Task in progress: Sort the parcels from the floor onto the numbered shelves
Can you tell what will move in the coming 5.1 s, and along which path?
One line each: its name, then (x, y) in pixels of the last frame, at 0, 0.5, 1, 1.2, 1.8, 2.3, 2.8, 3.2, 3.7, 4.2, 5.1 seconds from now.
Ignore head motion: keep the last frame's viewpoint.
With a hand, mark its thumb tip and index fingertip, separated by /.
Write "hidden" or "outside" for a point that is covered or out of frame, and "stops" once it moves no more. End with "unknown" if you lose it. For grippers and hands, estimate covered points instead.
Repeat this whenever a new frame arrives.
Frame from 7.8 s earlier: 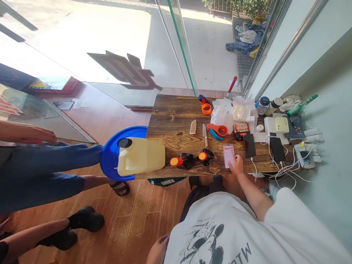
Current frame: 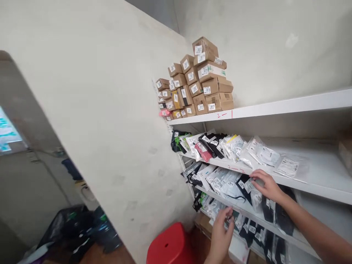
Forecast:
white flat parcel labelled 3005: hidden hidden hidden hidden hidden hidden hidden hidden (222, 143) (216, 142) (242, 165)
bunch of white mailers with a yellow strip: (233, 147) (228, 140) (226, 142) (228, 142) stops
left hand: (231, 215)/(234, 207) (220, 148)/(221, 138) (221, 149)/(223, 143) (219, 148)/(222, 143) (217, 146)/(222, 143) (221, 153)/(223, 146) (222, 148)/(223, 149) (220, 143)/(223, 142) (220, 137)/(226, 136) (215, 132)/(221, 132) unknown
right hand: (252, 179)/(248, 176) (225, 149)/(224, 142) (231, 149)/(228, 145) (229, 152)/(230, 145) (228, 153)/(230, 144) (228, 150)/(230, 143) (228, 149)/(231, 142) (224, 150)/(232, 142) (226, 151)/(232, 143) (212, 162)/(215, 152) (214, 147)/(215, 146)

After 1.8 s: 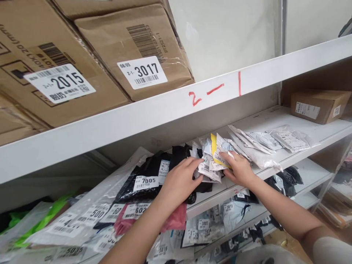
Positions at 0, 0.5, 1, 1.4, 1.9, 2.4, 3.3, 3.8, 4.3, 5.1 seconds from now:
white flat parcel labelled 3005: hidden hidden hidden hidden (202, 162) (197, 166) (281, 170) (336, 172) (324, 163) (296, 165)
clear flat mailer with white label: (291, 139) (291, 139) (291, 139) (291, 139) (291, 139) (291, 139) (291, 139) (291, 139) (276, 136) (253, 132)
left hand: (201, 173)/(205, 162) (215, 178)/(209, 164) (209, 170)/(210, 170) (203, 163)/(205, 159) (194, 154)/(199, 147) (183, 151)/(193, 144) unknown
right hand: (224, 169)/(218, 154) (222, 166)/(219, 153) (223, 164)/(220, 151) (212, 170)/(218, 149) (215, 169)/(218, 151) (205, 210)/(201, 185) (197, 179)/(195, 175) (326, 182)/(320, 178) (315, 137)/(308, 133) (289, 142)/(281, 140)

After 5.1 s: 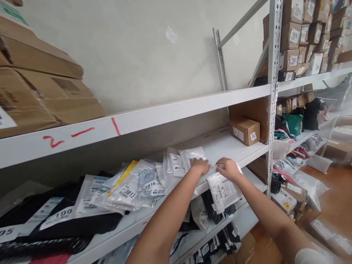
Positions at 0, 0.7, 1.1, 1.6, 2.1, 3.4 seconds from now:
white flat parcel labelled 3005: (224, 191) (271, 235) outside outside outside hidden
left hand: (210, 164)/(209, 162) (202, 170)/(203, 168) (286, 234)/(282, 224) outside outside unknown

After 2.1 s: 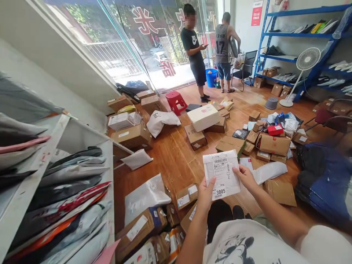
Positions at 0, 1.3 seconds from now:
white flat parcel labelled 3005: (222, 175) (210, 88)
left hand: (215, 177)/(215, 173) (205, 81)/(208, 88)
right hand: (232, 169)/(229, 172) (213, 90)/(213, 96)

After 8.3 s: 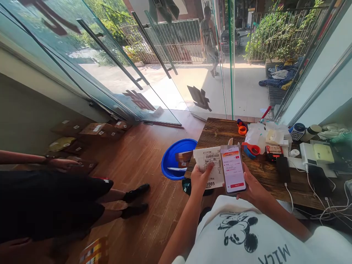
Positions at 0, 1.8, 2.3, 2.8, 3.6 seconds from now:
smartphone: (233, 169) hidden (229, 174) (229, 174) (260, 180)
white flat parcel labelled 3005: (210, 167) (220, 158) (218, 158) (218, 158) (205, 166)
left hand: (212, 163)/(208, 162) (221, 164)/(224, 171) (220, 165)/(224, 171) (222, 165)/(224, 171) (195, 165)/(189, 170)

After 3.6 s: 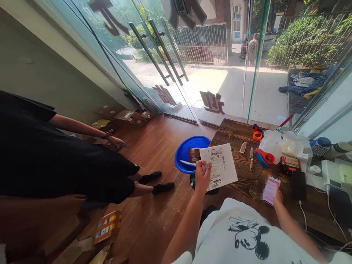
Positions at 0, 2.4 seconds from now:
smartphone: (271, 191) (263, 186)
small knife: (251, 158) (256, 126)
pale knife sheath: (243, 147) (244, 140)
left hand: (210, 162)/(203, 166) (243, 144)/(243, 147)
right hand: (276, 181)/(272, 188) (259, 162)/(257, 159)

